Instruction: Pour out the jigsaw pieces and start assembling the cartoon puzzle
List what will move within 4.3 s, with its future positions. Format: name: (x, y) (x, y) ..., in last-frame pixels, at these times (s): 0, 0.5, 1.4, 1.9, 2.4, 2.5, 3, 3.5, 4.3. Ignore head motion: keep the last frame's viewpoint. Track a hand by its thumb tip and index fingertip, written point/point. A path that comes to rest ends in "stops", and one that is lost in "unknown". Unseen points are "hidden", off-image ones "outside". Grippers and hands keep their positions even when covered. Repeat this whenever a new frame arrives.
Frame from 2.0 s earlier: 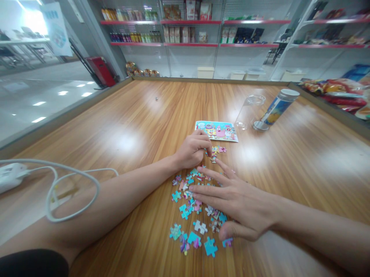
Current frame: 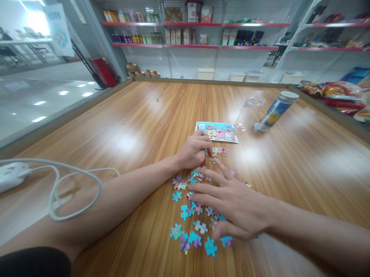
right hand: (209, 243)/(190, 201) (214, 230)/(196, 200) (216, 211)/(208, 207) (226, 190)/(222, 196) (227, 187)/(226, 196) stops

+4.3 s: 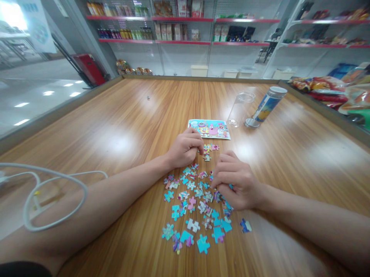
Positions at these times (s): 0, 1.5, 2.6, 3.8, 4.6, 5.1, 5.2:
right hand: (218, 181)/(216, 191) (216, 181)/(213, 188) (216, 182)/(211, 187) (213, 196)/(207, 199) (216, 182)/(210, 187) (226, 154)/(221, 158) (226, 153)/(221, 157)

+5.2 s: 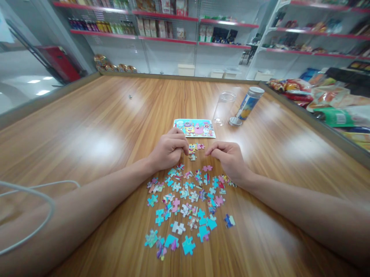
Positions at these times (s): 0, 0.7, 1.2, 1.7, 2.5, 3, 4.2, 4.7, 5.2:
right hand: (211, 152)/(206, 156) (215, 152)/(209, 157) (210, 150)/(204, 152) (205, 161)/(199, 162) (205, 182)/(196, 185) (197, 250)/(175, 243) (200, 206)/(187, 207) (209, 188)/(196, 198) (215, 181)/(205, 196)

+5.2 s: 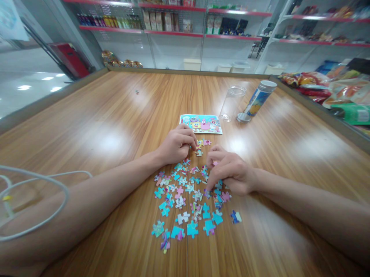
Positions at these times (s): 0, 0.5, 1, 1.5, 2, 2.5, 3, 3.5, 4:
right hand: (222, 177)/(211, 191) (222, 191)/(210, 204) (215, 210)/(209, 202) (215, 205)/(211, 205) (218, 202)/(220, 205) (218, 161)/(221, 181) (223, 140)/(222, 157) (217, 145)/(207, 162) (215, 160)/(203, 173)

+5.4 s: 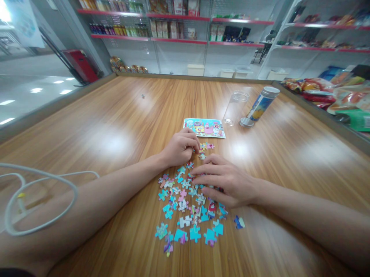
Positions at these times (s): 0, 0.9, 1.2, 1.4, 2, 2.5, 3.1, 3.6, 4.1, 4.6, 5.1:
pink jigsaw piece: (183, 195) (184, 199) (184, 200) (184, 202) (184, 202) (184, 202) (184, 202) (184, 202) (184, 202) (184, 202) (181, 206)
left hand: (190, 147)/(199, 156) (189, 146)/(199, 155) (188, 146)/(199, 155) (189, 147)/(200, 155) (184, 139)/(193, 143) (183, 138)/(194, 140) (176, 139)/(178, 145) (180, 144)/(179, 151) (180, 144)/(181, 151) stops
right hand: (204, 193)/(193, 186) (201, 221)/(183, 200) (200, 219)/(184, 202) (202, 219)/(187, 204) (219, 150)/(211, 143) (217, 151)/(211, 140) (229, 139)/(219, 139) (230, 162)/(214, 167) (219, 170)/(206, 177) (214, 192)/(202, 197) (205, 224)/(188, 221)

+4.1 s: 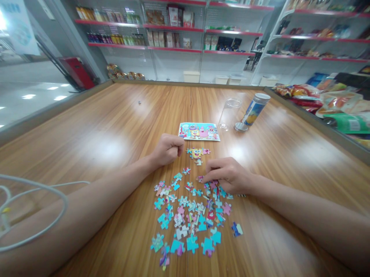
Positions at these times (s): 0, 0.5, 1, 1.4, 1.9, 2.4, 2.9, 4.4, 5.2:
right hand: (215, 175)/(203, 184) (211, 199)/(199, 204) (202, 233)/(185, 230) (204, 233)/(189, 235) (204, 228)/(189, 231) (204, 217)/(181, 215) (202, 231)/(185, 226) (178, 217)/(162, 209) (175, 214)/(169, 202)

